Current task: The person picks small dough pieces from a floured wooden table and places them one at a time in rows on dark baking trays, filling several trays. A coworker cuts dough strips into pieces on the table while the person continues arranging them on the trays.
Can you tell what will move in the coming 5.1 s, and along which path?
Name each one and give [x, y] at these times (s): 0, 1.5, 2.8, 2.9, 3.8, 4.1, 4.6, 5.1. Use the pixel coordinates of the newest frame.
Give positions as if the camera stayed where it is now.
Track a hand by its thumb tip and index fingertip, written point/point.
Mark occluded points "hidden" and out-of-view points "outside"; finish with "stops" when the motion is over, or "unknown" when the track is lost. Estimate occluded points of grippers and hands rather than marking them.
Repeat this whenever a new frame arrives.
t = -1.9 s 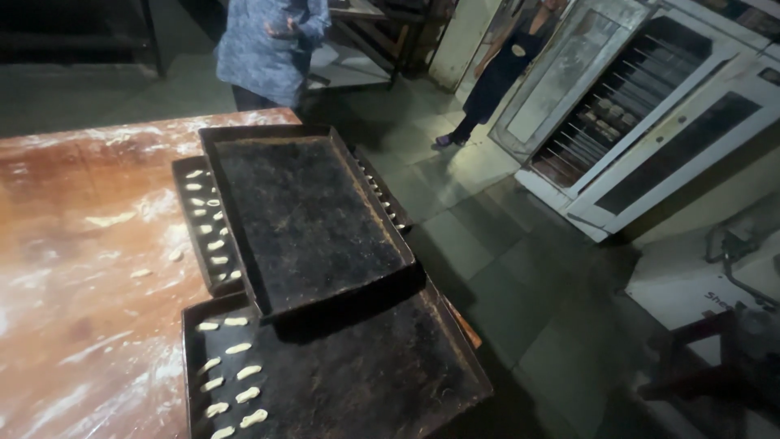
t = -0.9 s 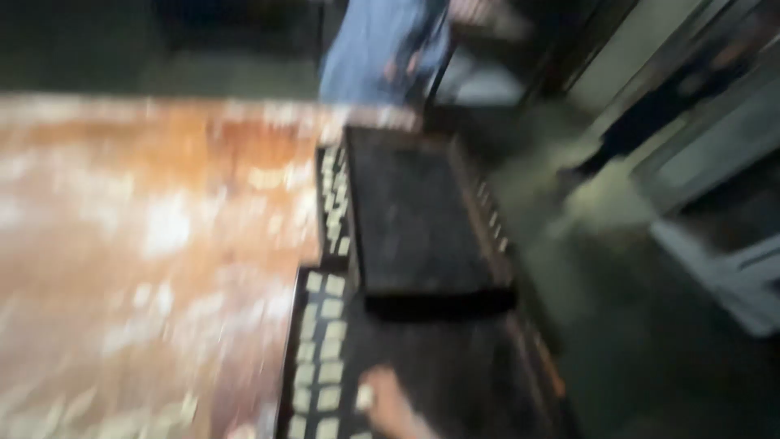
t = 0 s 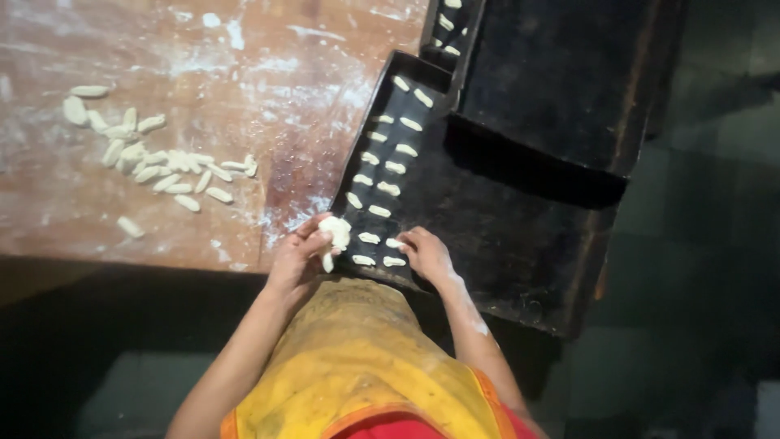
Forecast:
small dough piece: [395, 244] [370, 264] stops
small dough piece: hidden [396, 228] [380, 247] stops
small dough piece: hidden [409, 198] [391, 221] stops
small dough piece: hidden hidden [400, 191] [402, 182] [408, 205] stops
small dough piece: hidden hidden [345, 205] [342, 205] [397, 178] [417, 185] stops
left hand: [328, 236]/[327, 216] [403, 199]/[402, 186] [355, 206]/[345, 196] [350, 205]/[347, 196] [380, 183]/[402, 157] [280, 224]/[277, 206] [173, 243]/[168, 220] [229, 240]/[225, 227]
right hand: [402, 246]/[400, 240] [397, 242]/[398, 226] [405, 196]/[407, 188] [407, 189]/[405, 179] [427, 230]/[436, 216] [419, 245]/[424, 234] [201, 207]/[198, 192] [353, 202]/[349, 194]

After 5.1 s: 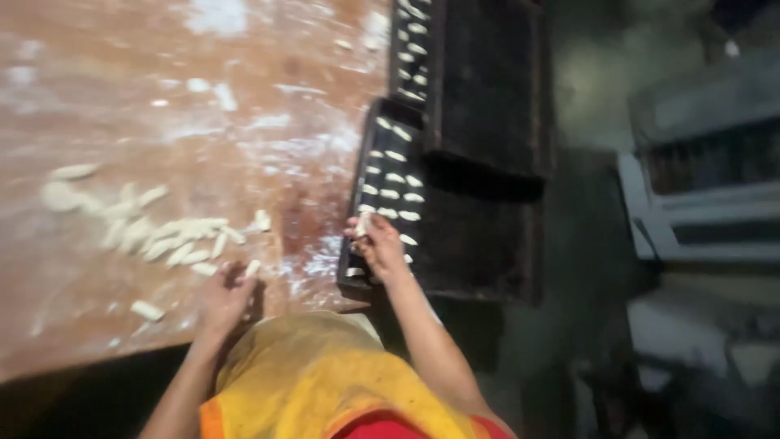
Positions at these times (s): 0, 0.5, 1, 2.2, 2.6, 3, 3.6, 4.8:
small dough piece: [363, 224] [426, 195] hidden [410, 199] stops
small dough piece: [252, 268] [340, 248] [405, 180] hidden hidden hidden hidden hidden
small dough piece: hidden hidden hidden hidden hidden hidden [232, 269] [419, 323]
left hand: [255, 277]/[245, 267] [344, 254]/[344, 239] [414, 181]/[414, 173] [398, 187]/[411, 167] [233, 340]/[229, 334] [144, 321]/[136, 309] [192, 318]/[174, 301] [422, 303]/[433, 285]
right hand: [363, 223]/[357, 217] [427, 199]/[425, 191] [420, 203]/[423, 191] [449, 206]/[443, 199] [475, 186]/[450, 192] [326, 266]/[323, 259] [238, 279]/[244, 268] [446, 322]/[446, 304]

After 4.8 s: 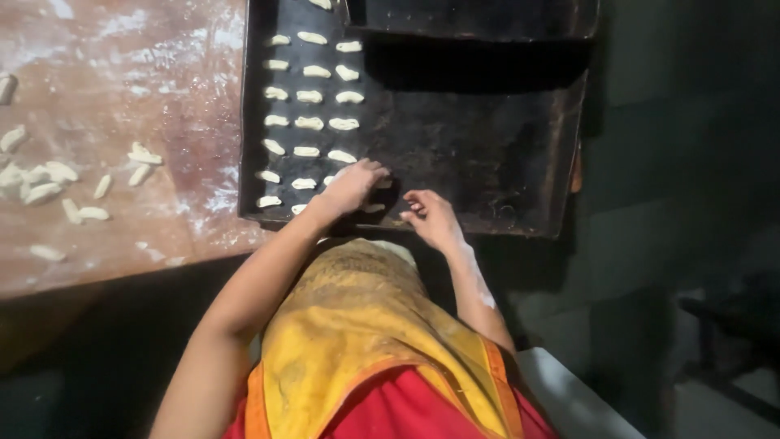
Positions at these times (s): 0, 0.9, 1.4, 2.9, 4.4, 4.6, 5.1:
small dough piece: [383, 183] [378, 224] stops
small dough piece: hidden hidden hidden [356, 248] [391, 217] stops
left hand: [374, 196]/[386, 174] [276, 216]/[285, 197] [117, 226]/[82, 191] [32, 76]/[1, 64] [377, 180]/[385, 169] [357, 182]/[357, 164] [366, 188]/[362, 173]
right hand: [402, 216]/[404, 196] [390, 219]/[398, 198] [157, 214]/[156, 198] [364, 247]/[362, 239] [411, 202]/[417, 179] [396, 190]/[397, 173] [374, 199]/[375, 176]

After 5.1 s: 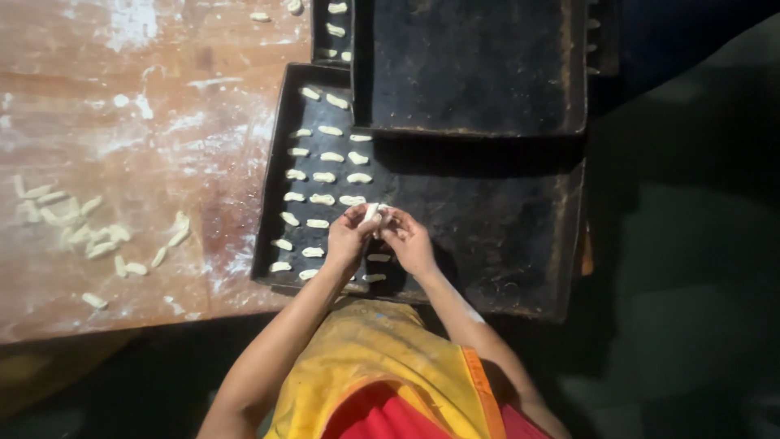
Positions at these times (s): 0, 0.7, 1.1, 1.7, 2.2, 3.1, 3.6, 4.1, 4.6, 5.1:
small dough piece: [379, 217] [402, 194] [387, 213] stops
small dough piece: [369, 213] [371, 195] [376, 195] [383, 194] stops
small dough piece: hidden hidden hidden hidden hidden hidden hidden hidden [230, 282] [362, 187]
handful of dough pieces: hidden hidden hidden hidden hidden [133, 281] [148, 297] [198, 294] [232, 301] [231, 333]
left hand: [375, 220]/[372, 207] [375, 202]/[370, 190] [400, 184]/[408, 177] [367, 240]/[362, 224] [229, 298]/[226, 292] [149, 294]/[111, 269] [156, 297]/[138, 281] [200, 300]/[210, 277] [237, 307]/[241, 284] [235, 335]/[230, 315]
right hand: [384, 232]/[386, 211] [403, 197]/[396, 182] [412, 213]/[416, 192] [426, 205]/[429, 195] [430, 193]/[433, 186] [281, 306]/[280, 297] [260, 304]/[261, 294] [212, 290]/[213, 276] [299, 261]/[300, 251] [395, 165]/[401, 161]

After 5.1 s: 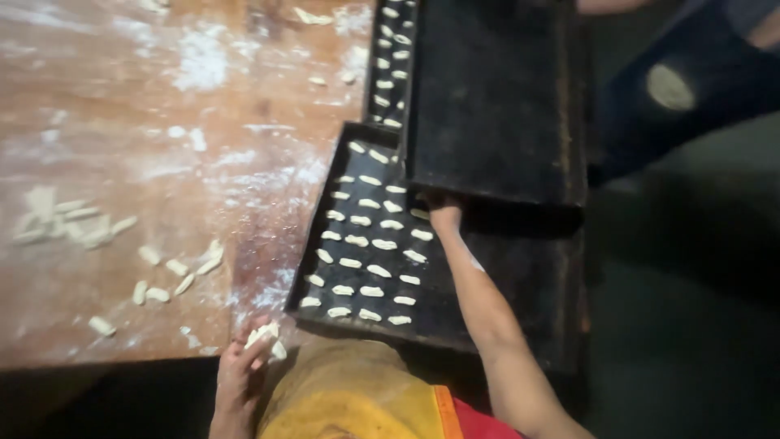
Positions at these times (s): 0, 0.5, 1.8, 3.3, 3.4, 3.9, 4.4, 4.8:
small dough piece: hidden hidden hidden hidden hidden [370, 294] [456, 311] [451, 324]
handful of dough pieces: [264, 338] [276, 361] [343, 305] [337, 318] [330, 314] [355, 307] [354, 317] [377, 318]
left hand: [269, 339]/[264, 319] [276, 361]/[268, 343] [351, 307]/[342, 292] [344, 322]/[341, 301] [341, 321]/[336, 300] [360, 321]/[358, 287] [363, 321]/[358, 302] [375, 330]/[384, 300]
right hand: [426, 192]/[432, 190] [464, 196]/[457, 197] [418, 276]/[422, 267] [401, 178]/[405, 167] [406, 180]/[415, 164] [373, 307]/[371, 286] [454, 316]/[452, 303] [451, 324]/[447, 304]

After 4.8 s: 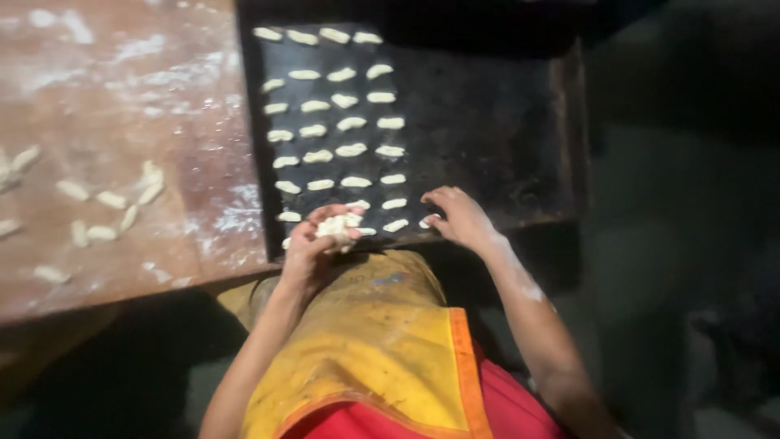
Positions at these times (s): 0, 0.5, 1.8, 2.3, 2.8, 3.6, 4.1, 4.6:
small dough piece: hidden [398, 202] hidden [428, 209] stops
small dough piece: hidden hidden [394, 204] [427, 182] [422, 185] stops
small dough piece: hidden hidden hidden hidden hidden hidden [350, 233] [366, 236]
handful of dough pieces: [339, 228] [344, 227] [337, 220] [320, 234] [339, 235] [336, 241] [337, 241] [347, 243]
left hand: [338, 241]/[344, 208] [356, 240]/[358, 204] [351, 228]/[344, 209] [326, 236]/[326, 221] [349, 235]/[347, 223] [348, 244]/[344, 232] [349, 244]/[346, 230] [360, 250]/[354, 228]
right hand: [426, 222]/[420, 201] [406, 203]/[403, 196] [400, 202]/[398, 195] [431, 186]/[428, 174] [425, 187]/[425, 178] [428, 195]/[425, 180] [425, 189]/[426, 183] [376, 233]/[371, 218]

